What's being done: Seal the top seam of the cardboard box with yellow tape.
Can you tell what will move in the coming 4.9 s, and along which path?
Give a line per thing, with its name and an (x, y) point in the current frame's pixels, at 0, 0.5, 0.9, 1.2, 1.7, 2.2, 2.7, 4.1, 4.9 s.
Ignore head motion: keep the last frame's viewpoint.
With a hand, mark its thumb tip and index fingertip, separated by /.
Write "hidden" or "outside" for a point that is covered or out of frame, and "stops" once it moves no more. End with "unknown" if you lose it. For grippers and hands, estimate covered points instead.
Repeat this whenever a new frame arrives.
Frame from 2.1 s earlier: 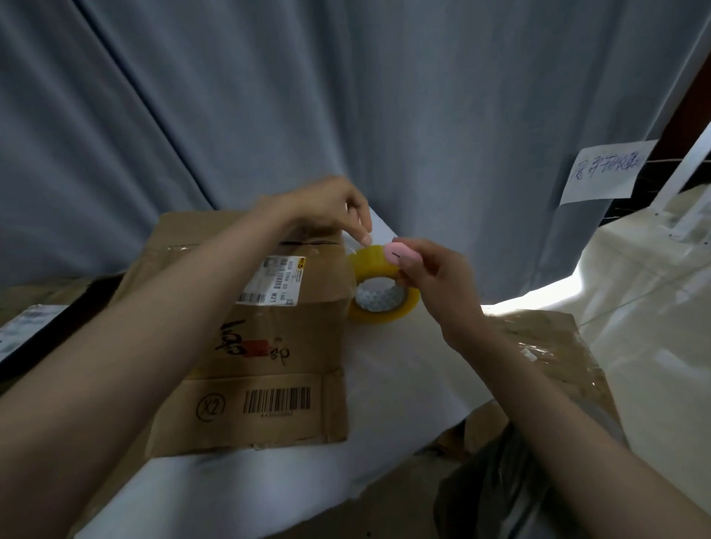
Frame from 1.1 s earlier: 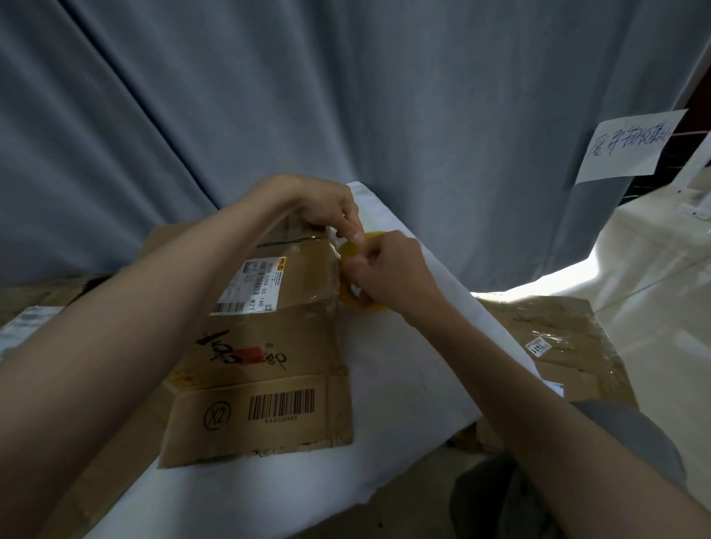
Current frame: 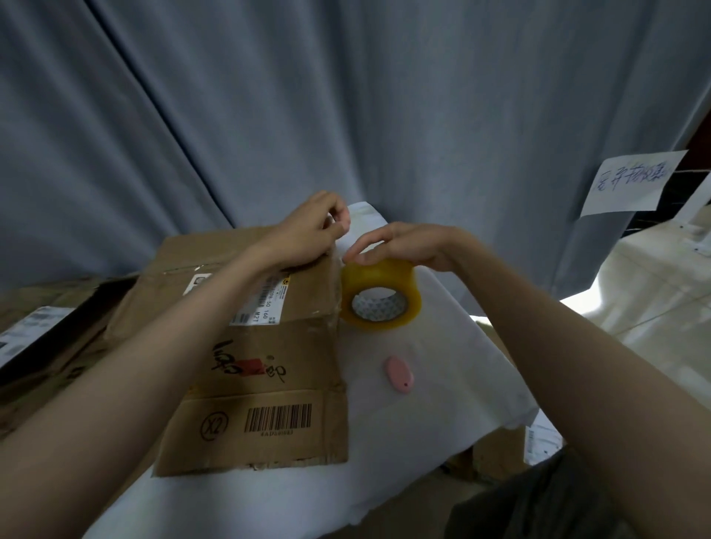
brown cardboard box with white label: (244, 331) (244, 331) (244, 331) (244, 331) (244, 331) (244, 331) (244, 331) (223, 348) (230, 345)
yellow tape roll: (380, 295) (383, 291) (429, 276) (409, 273) (398, 290) (403, 298) (402, 291) (367, 325) (367, 325)
left hand: (346, 222)/(346, 222) (332, 233)/(340, 225) (340, 252)/(344, 234) (339, 257)/(362, 232) (388, 245)/(378, 239) (375, 239)/(378, 241) (377, 232)/(371, 233) (275, 265)/(274, 253) (185, 280)/(165, 251)
right hand: (353, 259)/(344, 258) (352, 264)/(346, 265) (388, 259)/(384, 262) (388, 230)/(383, 232) (389, 244)/(384, 240) (392, 256)/(389, 232) (390, 263)/(396, 253) (293, 255)/(299, 263) (297, 258)/(299, 243)

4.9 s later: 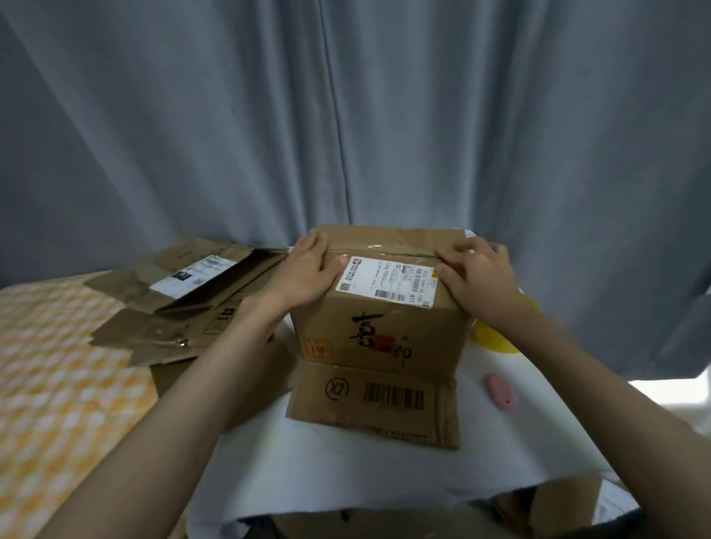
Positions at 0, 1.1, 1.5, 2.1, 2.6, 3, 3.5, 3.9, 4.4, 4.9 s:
brown cardboard box with white label: (383, 317) (407, 347) (436, 347) stops
yellow tape roll: (500, 331) (508, 319) (542, 273) (560, 298) (593, 364) (584, 374) (583, 367) (569, 370) (547, 371) (545, 379)
left hand: (346, 258)/(328, 233) (470, 269)/(475, 258) (508, 235)/(520, 231) (503, 230)/(502, 230) (438, 183)/(443, 186) (425, 193)/(431, 195) (419, 211)/(422, 211) (414, 221)/(418, 218) (423, 205)/(418, 214) (460, 268)/(462, 255)
right hand: (441, 262)/(439, 250) (516, 341)/(502, 324) (539, 306)/(542, 280) (546, 281)/(548, 299) (557, 306)/(556, 319) (540, 305)/(517, 327) (530, 302)/(510, 330) (524, 314)/(508, 336) (514, 321)/(491, 333) (517, 332)/(495, 343)

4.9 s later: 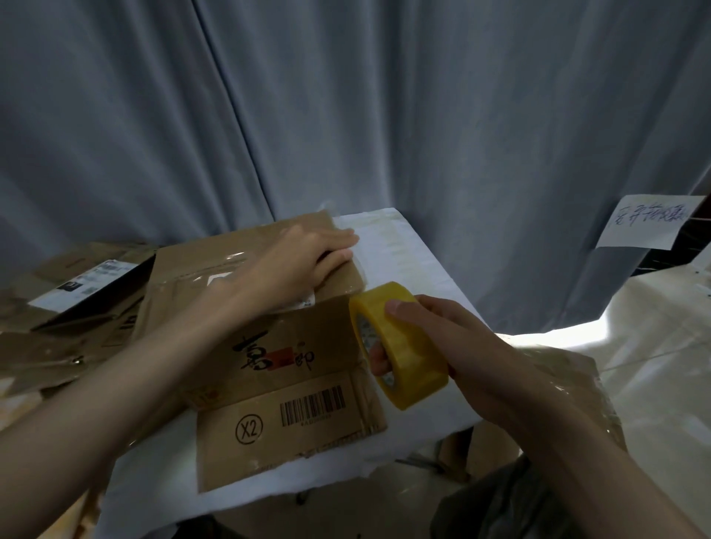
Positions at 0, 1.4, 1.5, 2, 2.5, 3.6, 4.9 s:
yellow tape roll: (398, 345) (371, 341) (370, 342) (378, 333) (365, 344) (365, 343) (370, 351)
small pink cutter: hidden (414, 353) (413, 352) (403, 293) (401, 291) (365, 279) (403, 324)
left hand: (351, 247)/(357, 233) (371, 307)/(346, 234) (371, 309)/(345, 235) (370, 314)/(342, 238) (378, 323)/(341, 239) (378, 318)/(342, 240) (379, 324)/(337, 238)
right hand: (389, 303)/(379, 316) (401, 348)/(404, 343) (405, 362)/(408, 343) (399, 285)/(395, 289) (398, 280)/(385, 282) (381, 278)/(363, 278) (397, 320)/(394, 325)

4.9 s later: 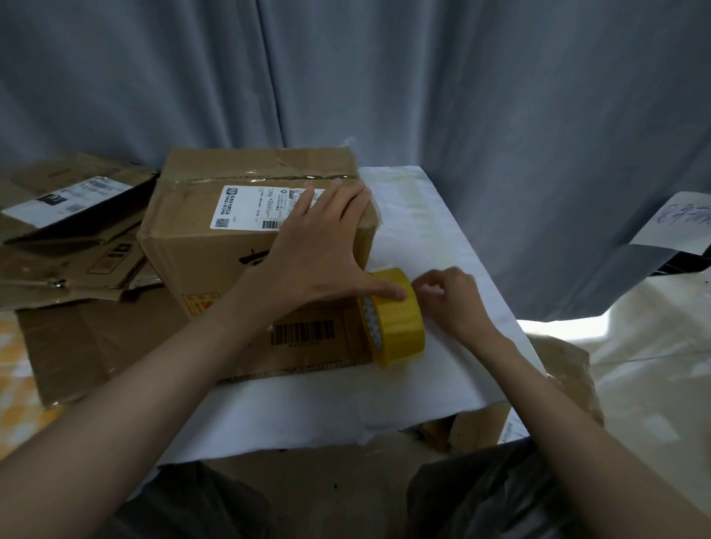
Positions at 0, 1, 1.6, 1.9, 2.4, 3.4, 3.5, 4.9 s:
yellow tape roll: (390, 317) (405, 312) (427, 298) (425, 305) (427, 303) (423, 311) (423, 313) (416, 318)
left hand: (406, 288)/(367, 185) (382, 234)/(372, 188) (437, 280)/(427, 240) (431, 279)/(425, 256) (456, 281)/(441, 245) (434, 288)/(422, 279) (433, 288)/(421, 277) (420, 283)/(420, 282)
right hand: (416, 287)/(411, 292) (415, 290)/(415, 261) (437, 297)/(450, 253) (426, 306)/(447, 259) (425, 310)/(445, 262) (403, 323)/(432, 278) (403, 323)/(432, 280) (407, 342)/(431, 280)

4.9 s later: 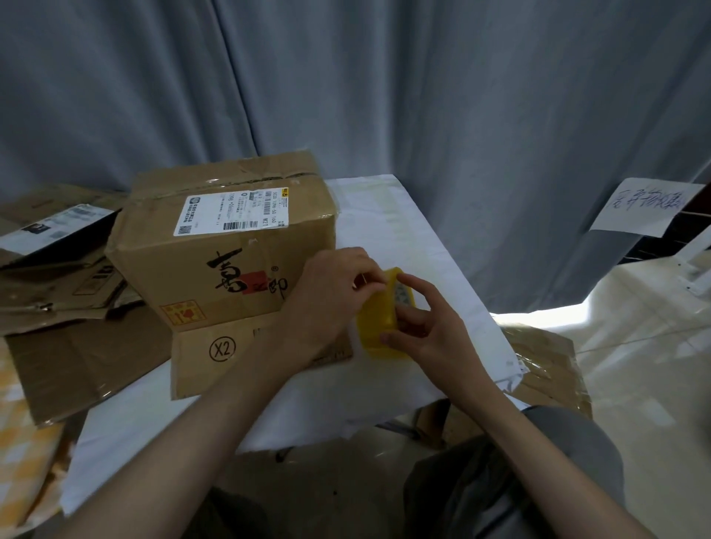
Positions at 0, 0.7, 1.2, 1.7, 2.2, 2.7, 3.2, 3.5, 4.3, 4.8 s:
yellow tape roll: (384, 312) (391, 312) (388, 302) (398, 291) (389, 312) (378, 242) (367, 225) stops
left hand: (385, 279)/(385, 279) (377, 283)/(374, 282) (362, 259)/(357, 260) (362, 248)/(353, 238) (372, 276)/(352, 241) (351, 217)/(341, 201) (352, 244)/(343, 210) (343, 239)/(340, 211) (318, 146)/(310, 149) (324, 168)/(313, 163)
right hand: (379, 335)/(397, 277) (395, 316)/(400, 271) (385, 281)/(390, 253) (388, 265)/(388, 261) (391, 290)/(390, 274) (382, 263)/(371, 241) (362, 225)/(367, 234) (339, 214)/(350, 218) (338, 220)/(339, 223) (338, 219)/(336, 227)

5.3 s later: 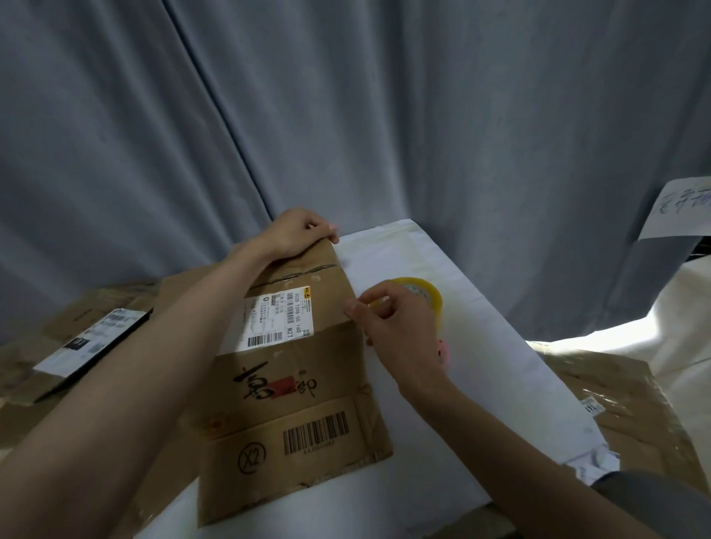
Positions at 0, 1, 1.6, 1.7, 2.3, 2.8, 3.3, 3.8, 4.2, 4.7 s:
brown cardboard box with white label: (264, 365) (264, 359) (284, 331) (287, 331) (245, 313) (238, 368) (210, 399) (238, 383) (245, 374) (251, 372)
yellow tape roll: (413, 302) (413, 302) (413, 302) (413, 302) (413, 302) (413, 302) (396, 323) (421, 253) (378, 314) (433, 423)
left hand: (335, 227)/(336, 242) (314, 233)/(308, 233) (326, 207)/(316, 211) (331, 203)/(319, 206) (276, 165)/(240, 178) (218, 262)/(197, 257) (283, 456)/(296, 306) (323, 406)/(303, 291) (335, 303)/(308, 237) (382, 267)/(387, 253)
right hand: (349, 298)/(358, 304) (350, 262)/(340, 258) (383, 237)/(368, 233) (389, 235)/(374, 230) (352, 181)/(336, 178) (289, 224)/(279, 227) (410, 341)/(408, 325) (433, 275)/(432, 251) (404, 308)/(401, 274) (423, 333)/(422, 292)

